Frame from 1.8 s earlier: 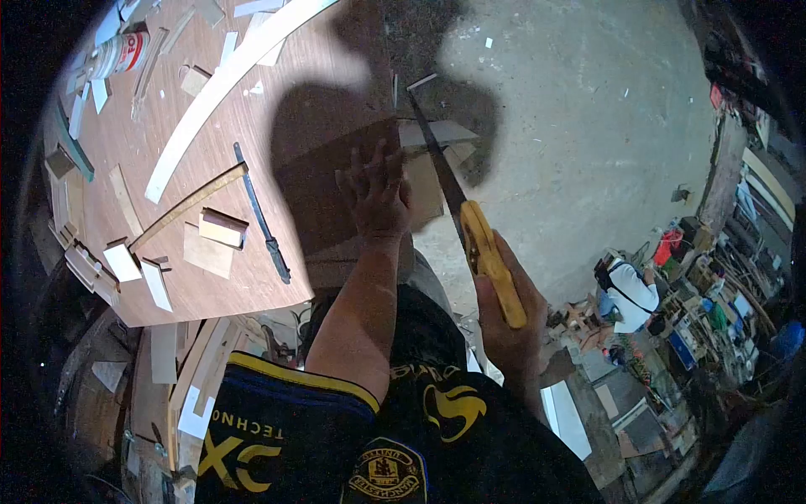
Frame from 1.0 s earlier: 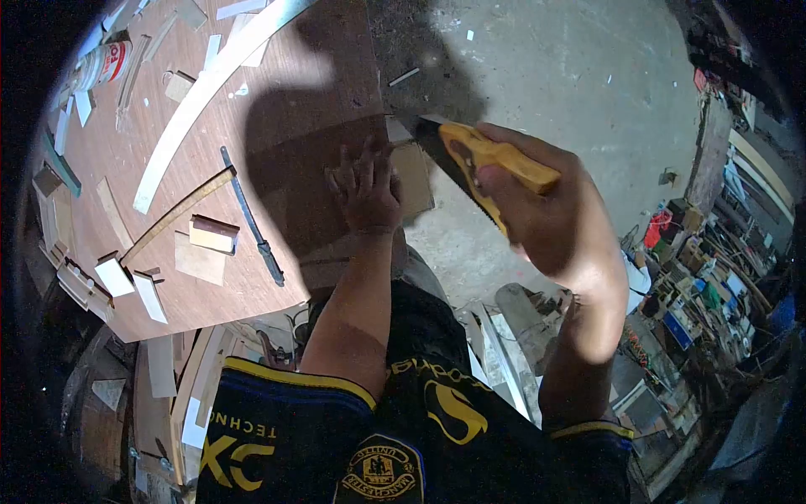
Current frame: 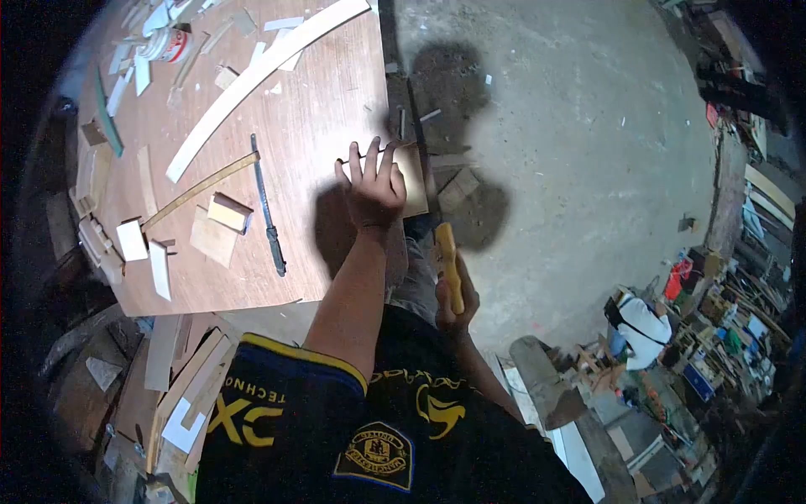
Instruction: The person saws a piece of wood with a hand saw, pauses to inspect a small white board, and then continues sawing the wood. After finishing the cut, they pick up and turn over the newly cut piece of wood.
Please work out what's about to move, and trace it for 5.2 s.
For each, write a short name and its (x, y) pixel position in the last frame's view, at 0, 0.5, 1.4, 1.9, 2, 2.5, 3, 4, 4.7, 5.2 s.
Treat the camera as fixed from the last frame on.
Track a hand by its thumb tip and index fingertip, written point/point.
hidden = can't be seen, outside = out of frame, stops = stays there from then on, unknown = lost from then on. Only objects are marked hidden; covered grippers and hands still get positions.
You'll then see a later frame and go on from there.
hand saw with yellow handle: (441, 229) (595, 241) (487, 264) (376, 269) (369, 271) (331, 270) (312, 235) (255, 253) (153, 330) (461, 254)
small pale wooden board: (403, 183) (389, 201) (345, 280) (269, 316) (262, 315) (196, 337) (154, 378) (105, 398) (81, 372) (354, 162)
left hand: (392, 168)/(390, 144) (396, 191)/(377, 163) (346, 291)/(341, 267) (276, 326)/(263, 307) (268, 327)/(253, 308) (212, 358)/(190, 346) (173, 393)/(145, 380) (129, 395)/(95, 409) (98, 380)/(78, 371) (365, 222)/(378, 180)
right hand: (443, 279)/(461, 252) (590, 293)/(603, 271) (505, 314)/(514, 278) (417, 324)/(418, 287) (411, 328)/(414, 286) (374, 320)/(365, 300) (346, 278)/(324, 261) (312, 306)/(295, 278) (305, 469)/(308, 431) (474, 325)/(495, 290)

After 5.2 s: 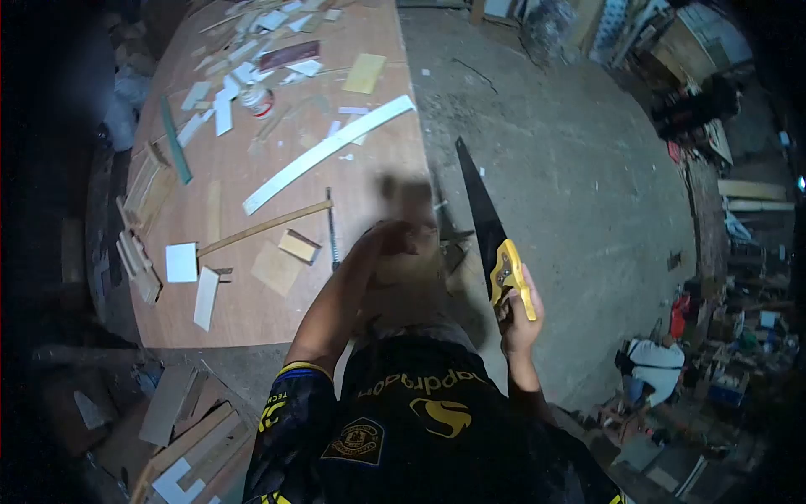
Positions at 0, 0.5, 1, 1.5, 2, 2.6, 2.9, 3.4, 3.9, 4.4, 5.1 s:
hand saw with yellow handle: (496, 242) (502, 248) (481, 247) (475, 246) (472, 210) (497, 190) (465, 221) (465, 217) (459, 210) (463, 229) (502, 260)
small pale wooden board: (408, 212) (431, 246) (434, 247) (433, 244) (435, 245) (433, 247) stops
left hand: (416, 256)/(424, 227) (437, 246)/(427, 214) (449, 262)/(436, 222) (448, 261)/(437, 222) (442, 245)/(437, 219) (446, 249)/(440, 222) (445, 247)/(438, 220) (445, 247)/(439, 219) (445, 247)/(440, 220) (434, 245)/(437, 218) (438, 245)/(438, 218)
right hand: (513, 288)/(521, 265) (523, 286)/(524, 267) (496, 284)/(498, 264) (485, 288)/(491, 266) (481, 209)/(485, 198) (517, 208)/(520, 195) (478, 238)/(479, 228) (478, 235)/(479, 219) (468, 225)/(471, 208) (470, 261)/(475, 241) (514, 301)/(523, 277)

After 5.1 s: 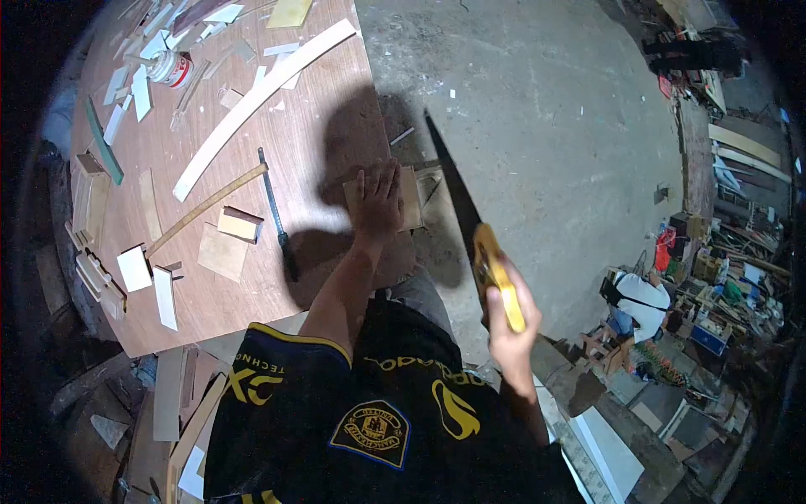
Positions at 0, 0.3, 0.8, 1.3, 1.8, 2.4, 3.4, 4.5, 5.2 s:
hand saw with yellow handle: (477, 233) (441, 194) (435, 190) (423, 175) (424, 173) (432, 179) (427, 162) (427, 168) (430, 181)
left hand: (399, 196)/(396, 164) (400, 194)/(396, 163) (402, 196)/(398, 167) (401, 193)/(398, 164) (403, 191)/(397, 164) (401, 195)/(398, 163) (401, 183)/(395, 167) (392, 164)/(384, 163) (395, 171)/(387, 170)
right hand: (494, 288)/(505, 257) (456, 233)/(461, 210) (452, 226)/(455, 203) (438, 197)/(442, 171) (437, 205)/(443, 177) (449, 212)/(455, 188) (443, 192)/(448, 164) (443, 207)/(448, 176) (448, 233)/(455, 190)

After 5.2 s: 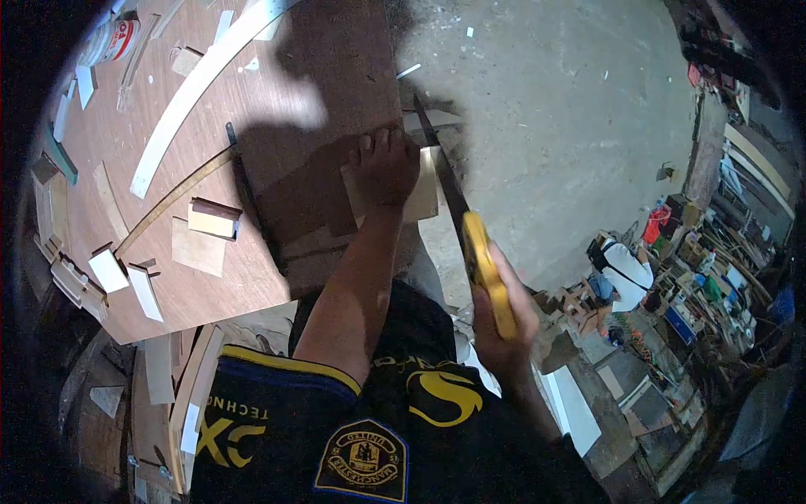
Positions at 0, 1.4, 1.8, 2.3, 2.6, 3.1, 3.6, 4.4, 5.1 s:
hand saw with yellow handle: (466, 217) (476, 221) (477, 230) (480, 237) (484, 181) (474, 224) (472, 196) (460, 189) (468, 205)
right hand: (481, 291)/(499, 242) (485, 299)/(506, 248) (489, 305)/(509, 259) (492, 305)/(513, 270) (521, 249)/(545, 185) (487, 298)/(507, 255) (493, 262)/(505, 220) (476, 260)/(492, 208) (482, 271)/(502, 225)

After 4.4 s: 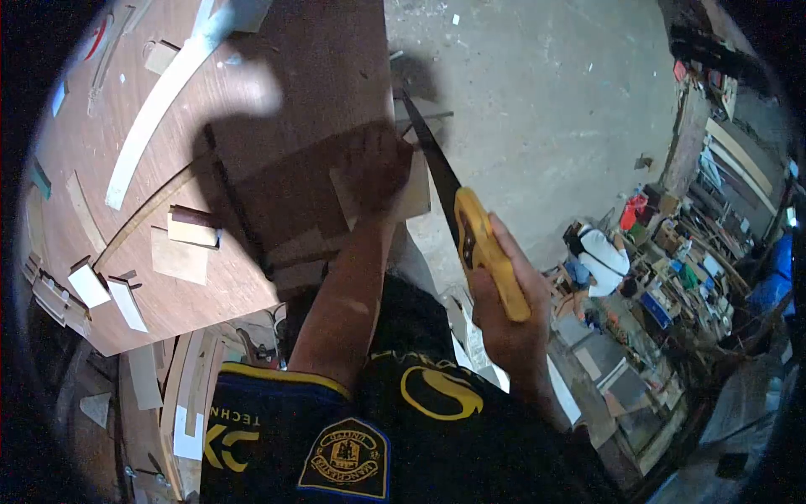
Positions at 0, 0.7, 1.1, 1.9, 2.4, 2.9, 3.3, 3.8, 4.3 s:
hand saw with yellow handle: (462, 204) (467, 217) (467, 206) (461, 208) (461, 199) (455, 189) (453, 188) (454, 192) (458, 163)
left hand: (401, 145)/(387, 140) (395, 142)/(384, 136) (415, 152)/(404, 148) (393, 161)/(390, 145) (390, 151)/(380, 140) (389, 156)/(383, 141) (388, 154)/(384, 143) (394, 165)/(387, 156) (392, 152)/(382, 144)
right hand: (479, 276)/(494, 224) (480, 283)/(501, 238) (489, 269)/(499, 228) (462, 268)/(481, 227) (467, 257)/(484, 212) (463, 256)/(477, 209) (462, 254)/(477, 206) (466, 259)/(485, 213) (475, 218)/(486, 173)

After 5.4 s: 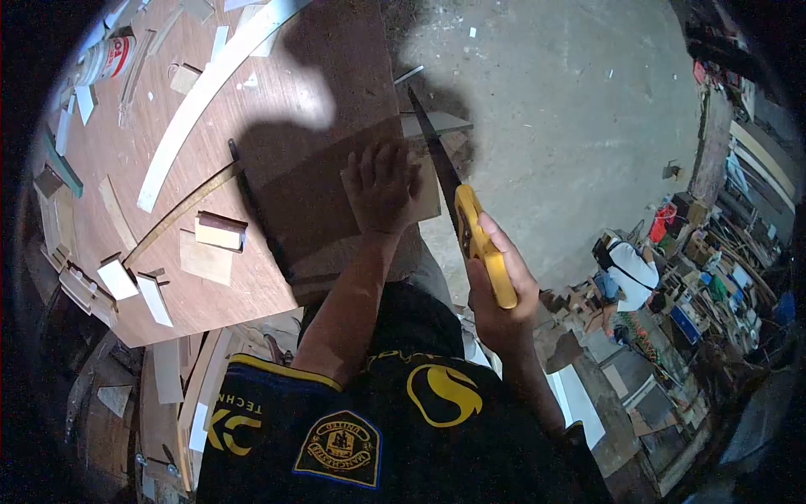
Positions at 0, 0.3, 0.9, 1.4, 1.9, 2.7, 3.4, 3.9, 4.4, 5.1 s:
hand saw with yellow handle: (460, 195) (459, 200) (464, 201) (463, 208) (470, 203) (455, 191) (470, 186) (466, 153) (457, 135) (460, 153)
small pale wooden board: (398, 192) (400, 195) (401, 192) (404, 196) (405, 193) (405, 193) (416, 197) stops
left hand: (411, 163)/(404, 147) (418, 167)/(413, 155) (409, 167)/(405, 150) (407, 174)/(392, 145) (402, 172)/(394, 143) (405, 186)/(401, 156) (401, 169)/(404, 142) stops
right hand: (472, 265)/(486, 218) (468, 269)/(480, 226) (473, 263)/(482, 221) (468, 263)/(482, 216) (484, 265)/(494, 217) (471, 263)/(486, 218) (476, 239)/(490, 196) (486, 173)/(491, 132) (458, 149)/(461, 119) (474, 182)/(473, 145)

